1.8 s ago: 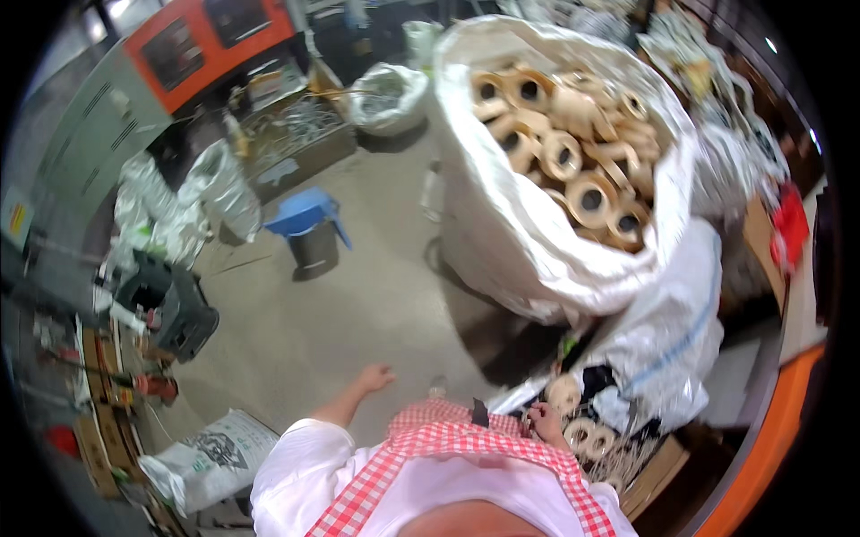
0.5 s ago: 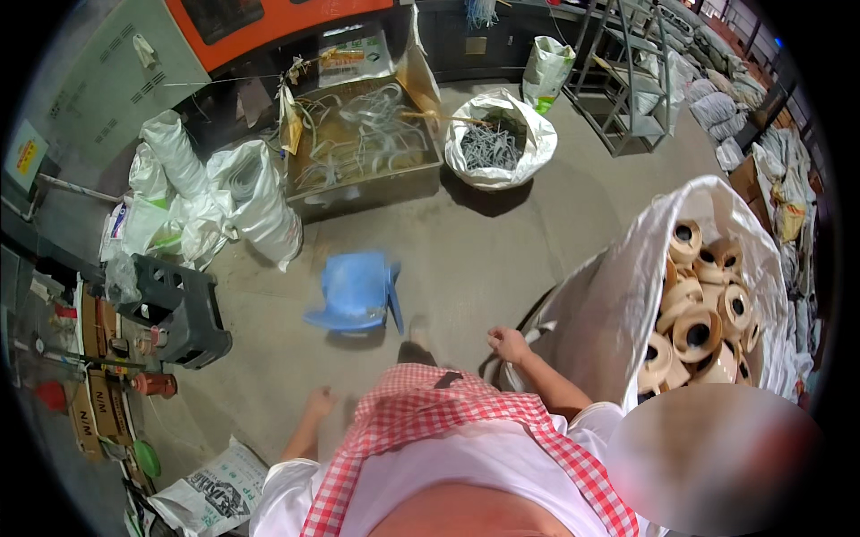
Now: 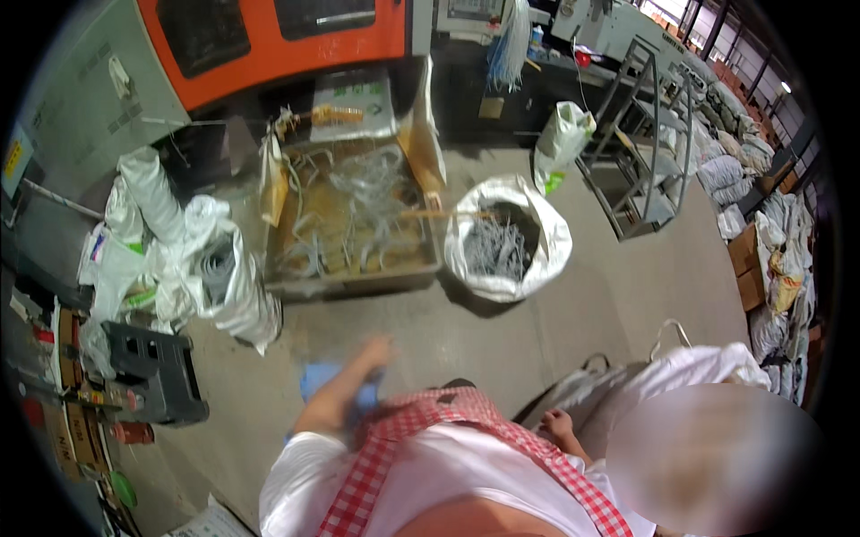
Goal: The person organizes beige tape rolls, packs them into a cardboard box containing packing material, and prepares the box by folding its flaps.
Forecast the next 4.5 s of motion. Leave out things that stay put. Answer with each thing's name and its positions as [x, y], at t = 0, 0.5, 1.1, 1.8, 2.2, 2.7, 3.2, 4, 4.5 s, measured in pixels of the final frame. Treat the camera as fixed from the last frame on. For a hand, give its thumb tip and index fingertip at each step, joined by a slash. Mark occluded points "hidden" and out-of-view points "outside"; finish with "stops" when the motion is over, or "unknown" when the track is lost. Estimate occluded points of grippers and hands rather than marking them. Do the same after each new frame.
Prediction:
long wooden stick: [442, 213] [442, 213] [461, 231] [331, 257] [359, 178] [344, 189] [329, 215] [355, 204] [321, 217]
left hand: [398, 352]/[391, 338] [430, 245]/[432, 230] [426, 261]/[426, 259] [266, 334]/[260, 344] [333, 220]/[332, 218] [312, 223]/[312, 219] [301, 267]/[300, 262] [340, 244]/[339, 233] [312, 277]/[320, 279]
right hand: [544, 413]/[543, 414] [539, 351]/[535, 357] [522, 361]/[525, 361] [457, 287]/[456, 284] [512, 300]/[512, 302] [487, 294]/[485, 295] [489, 288]/[488, 289] [501, 320]/[504, 321] [477, 267]/[477, 268]

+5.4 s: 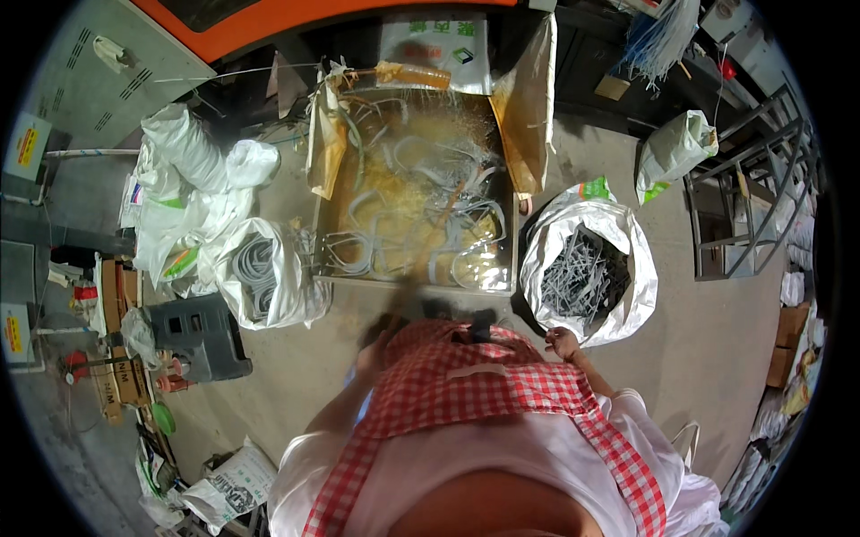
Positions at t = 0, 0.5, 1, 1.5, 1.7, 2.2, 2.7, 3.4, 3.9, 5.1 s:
long wooden stick: [415, 275] [393, 267] [393, 277] [418, 222] [434, 217] [386, 252] [381, 267] [416, 205] [357, 244] [604, 280]
left hand: [390, 344]/[383, 328] [350, 408]/[348, 399] [349, 415]/[351, 405] [382, 295]/[379, 300] [409, 264]/[404, 276] [338, 390]/[337, 391] [357, 370]/[356, 375] [395, 262]/[387, 265] [303, 374]/[296, 374] [565, 299]/[558, 289]
right hand: [546, 331]/[545, 332] [548, 343]/[548, 346] [543, 328]/[542, 327] [546, 342]/[545, 344] [546, 340]/[544, 340] [535, 362]/[538, 357] [535, 338]/[535, 336] [539, 353]/[539, 351] [512, 338]/[514, 339] [587, 430]/[583, 434]

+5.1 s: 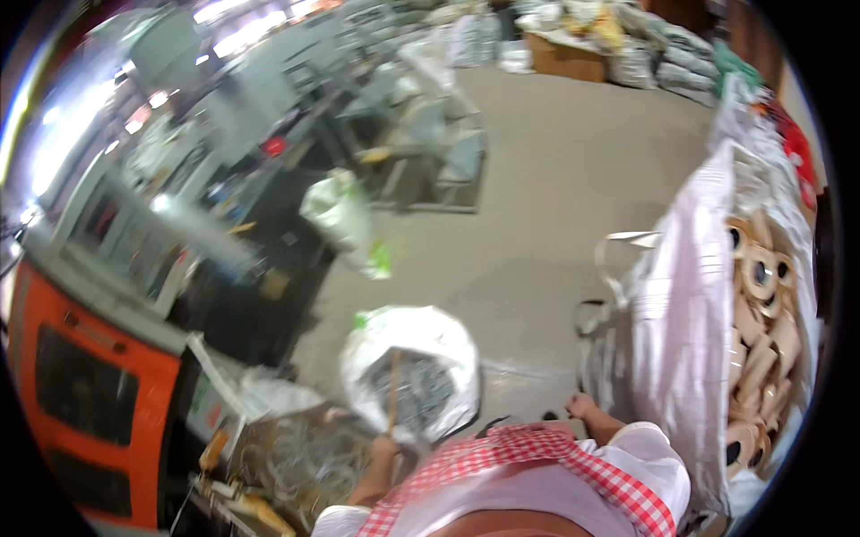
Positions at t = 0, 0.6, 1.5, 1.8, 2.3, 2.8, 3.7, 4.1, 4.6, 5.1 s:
left hand: [396, 439]/[388, 439] [453, 287]/[447, 288] [504, 154]/[501, 156] [527, 140]/[525, 142] [620, 91]/[620, 91] [581, 86]/[580, 89] [646, 75]/[645, 77] [658, 79]/[657, 80] [691, 82]/[691, 84] [701, 86]/[700, 88]
right hand: [565, 409]/[570, 412] [570, 327]/[574, 329] [602, 179]/[604, 183] [618, 161]/[620, 165] [642, 172]/[643, 178] [665, 99]/[664, 102] [688, 99]/[689, 104] [703, 85]/[704, 88] [732, 76]/[733, 78] [763, 92]/[766, 93]

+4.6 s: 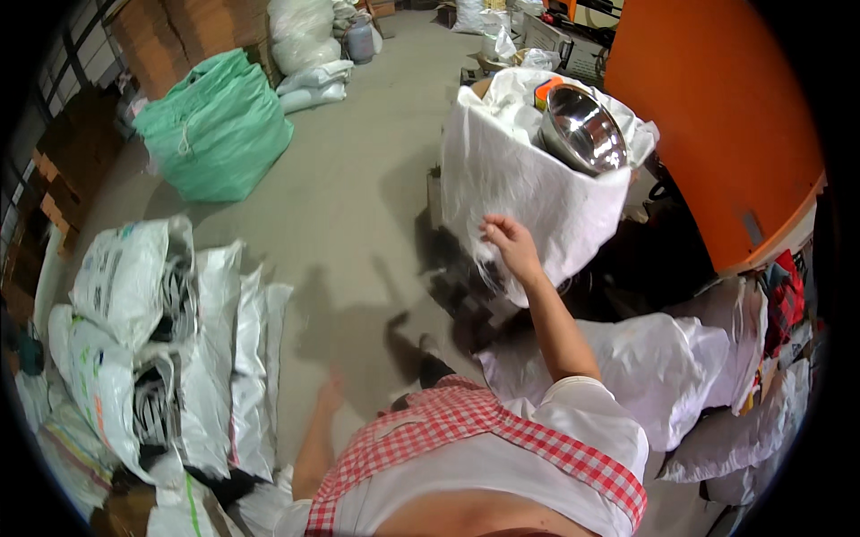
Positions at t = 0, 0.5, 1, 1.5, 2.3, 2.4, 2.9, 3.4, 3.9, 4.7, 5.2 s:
blue and orange tape dispenser: [546, 94] [546, 94] [571, 104] [481, 77] [490, 162] [498, 167] [521, 200] [551, 331] [595, 517] outside hidden
left hand: [340, 385]/[336, 380] [335, 330]/[332, 330] [338, 216]/[338, 219] [443, 99]/[452, 86] [468, 185]/[485, 165] [474, 188]/[491, 170] [493, 210]/[522, 197] [514, 327]/[568, 318] [557, 498]/[607, 496] outside unknown
right hand: [487, 226]/[482, 219] [514, 86]/[529, 78] [551, 108]/[569, 96] [458, 99]/[484, 90] [478, 192]/[541, 179] [486, 200]/[526, 185] [522, 222]/[528, 226] [571, 374]/[571, 378] outside unknown

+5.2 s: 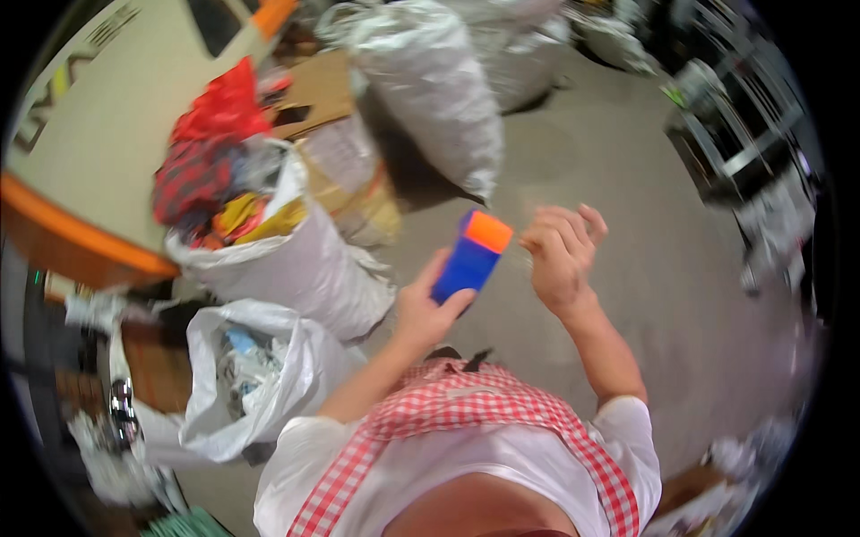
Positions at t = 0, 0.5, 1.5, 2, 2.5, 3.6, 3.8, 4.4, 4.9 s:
blue and orange tape dispenser: [470, 256] [336, 108] [328, 66] [337, 67] hidden hidden hidden hidden hidden
left hand: [467, 293]/[445, 253] [353, 136]/[333, 122] [316, 97]/[307, 99] [309, 24]/[299, 28] outside outside outside outside outside
right hand: [534, 236]/[533, 240] [472, 105]/[473, 106] [590, 85]/[592, 80] [613, 78]/[616, 75] [625, 55]/[627, 55] [632, 33]/[635, 34] [609, 10]/[612, 10] outside outside

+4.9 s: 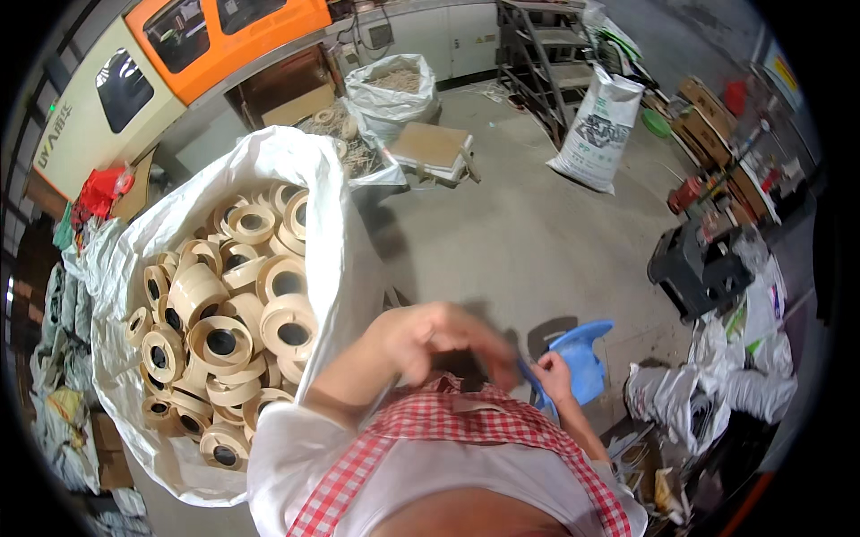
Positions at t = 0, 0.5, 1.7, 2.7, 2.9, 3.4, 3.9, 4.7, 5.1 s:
left hand: [426, 369]/[496, 360] [449, 252]/[441, 255] [397, 177]/[397, 184] [368, 134]/[371, 137] [361, 112]/[365, 114] [315, 80]/[316, 83] [300, 96]/[302, 98] [294, 134]/[295, 136] [293, 127]/[295, 129]
right hand: [535, 367]/[543, 365] [526, 217]/[533, 215] [409, 69]/[412, 65] [346, 60]/[347, 57] [346, 53]/[346, 51] [345, 56]/[347, 53] [334, 70]/[334, 67] [321, 93]/[320, 90] [322, 97]/[322, 95]

